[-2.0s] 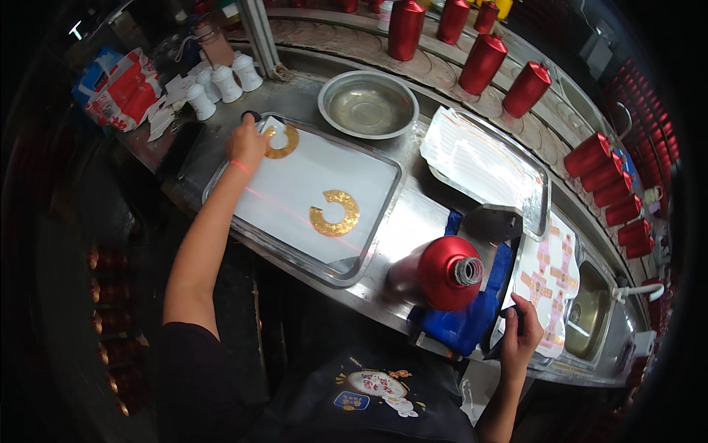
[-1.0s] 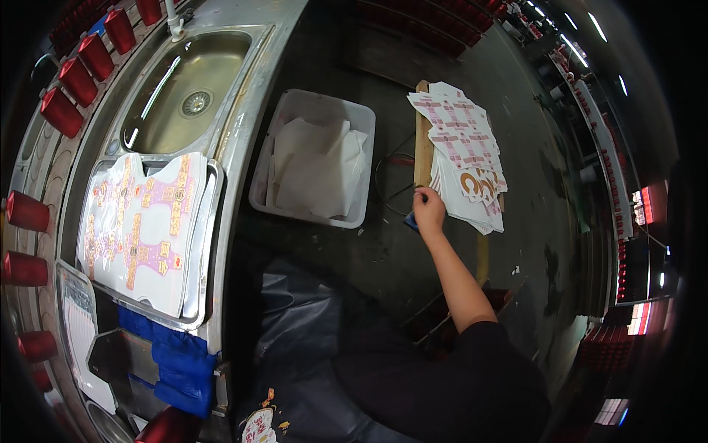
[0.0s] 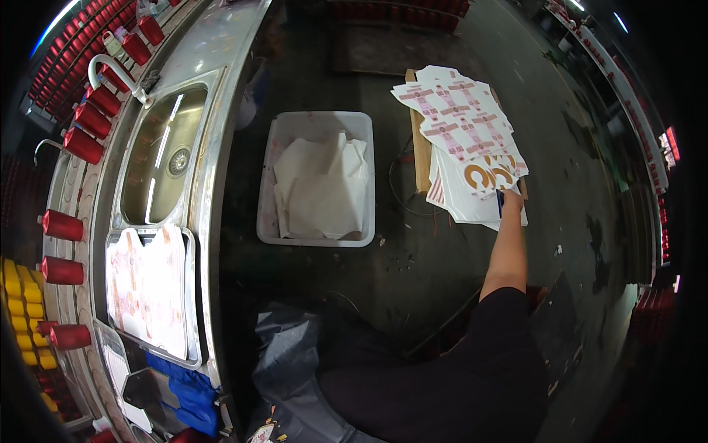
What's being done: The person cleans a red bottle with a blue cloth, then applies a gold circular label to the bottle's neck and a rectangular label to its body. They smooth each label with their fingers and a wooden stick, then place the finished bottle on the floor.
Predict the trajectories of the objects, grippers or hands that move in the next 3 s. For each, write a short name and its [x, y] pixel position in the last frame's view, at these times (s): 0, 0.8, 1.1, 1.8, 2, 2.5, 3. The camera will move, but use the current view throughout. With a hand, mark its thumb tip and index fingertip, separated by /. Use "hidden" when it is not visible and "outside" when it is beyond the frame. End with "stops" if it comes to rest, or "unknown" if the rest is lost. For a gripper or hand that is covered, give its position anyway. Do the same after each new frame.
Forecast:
small dark blue scraper: [500, 203] [507, 205] [513, 195] [496, 201] [497, 203] [508, 203] [507, 192]
left hand: [101, 404]/[99, 410] [98, 402]/[96, 408] [97, 403]/[95, 409] [91, 411]/[90, 417] [92, 416]/[92, 422] [92, 425]/[92, 432] [87, 423]/[88, 430]
right hand: [502, 186]/[505, 195] [509, 182]/[508, 187] [514, 175]/[513, 179] [495, 180]/[497, 184] [495, 178]/[496, 183] [510, 184]/[509, 184] [512, 175]/[512, 180]

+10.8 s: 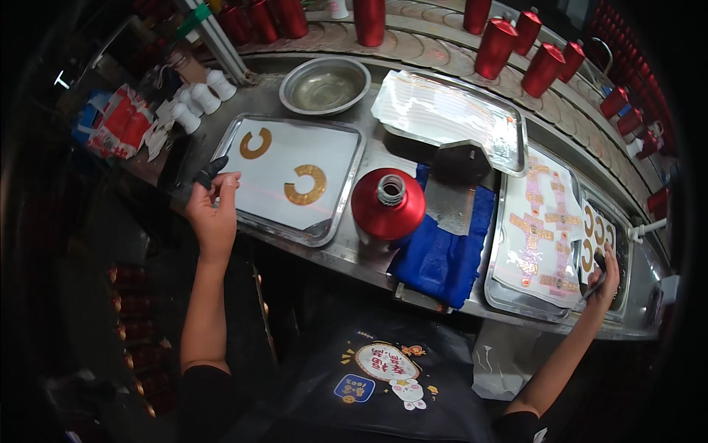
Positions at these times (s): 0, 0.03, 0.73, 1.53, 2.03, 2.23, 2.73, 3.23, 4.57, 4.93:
gold C-shaped label: [256, 143] [256, 143] [267, 137] [243, 139] [303, 226] [367, 275] [411, 220] [419, 204] [419, 212] [414, 219]
small dark blue scraper: [597, 272] [595, 278] [499, 291] [445, 340] [393, 375] [407, 375] hidden hidden hidden hidden
left hand: [233, 176]/[230, 164] [236, 180]/[232, 167] [255, 142]/[236, 134] [227, 126]/[220, 126] [287, 200]/[277, 163] [343, 250]/[330, 187] [376, 217]/[354, 184] [393, 225]/[368, 168] [391, 224]/[371, 161] [386, 214]/[368, 162]
right hand: [606, 250]/[604, 241] [608, 252]/[607, 242] [500, 244]/[500, 227] [387, 255]/[415, 174] [360, 336]/[352, 310] [386, 329]/[384, 282] [441, 205]/[432, 182] [411, 223]/[417, 167] [417, 220]/[417, 176] [419, 211]/[417, 173]

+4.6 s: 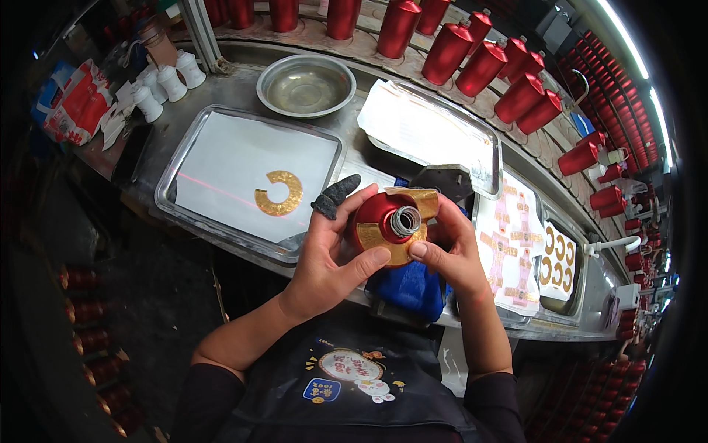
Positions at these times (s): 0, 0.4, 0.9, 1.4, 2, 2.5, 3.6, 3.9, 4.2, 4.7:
red bottle: [387, 227] [386, 228] [383, 227] [382, 230] [382, 222] [374, 227] [381, 244] stops
gold C-shaped label: [407, 237] [402, 243] [400, 242] [402, 242] [397, 234] [384, 240] [389, 259] [389, 257] [393, 257] [397, 252]
small dark blue scraper: hidden hidden hidden hidden hidden [429, 272] [433, 297] [434, 303] [436, 297] [437, 257]
left hand: [386, 254]/[365, 183] [381, 242]/[360, 182] [393, 253]/[368, 186] [392, 303]/[364, 218] [399, 281]/[388, 251] [396, 266]/[370, 198] [374, 261]/[387, 208] [378, 264]/[388, 207] [386, 267]/[389, 208] [391, 265]/[382, 206]
right hand: [408, 248]/[407, 199] [411, 239]/[406, 196] [405, 247]/[404, 200] [403, 250]/[403, 200] [412, 230]/[403, 195] [402, 224]/[400, 199] [399, 267]/[411, 219] [399, 263]/[404, 220] [402, 256]/[403, 218] [443, 203]/[422, 204]

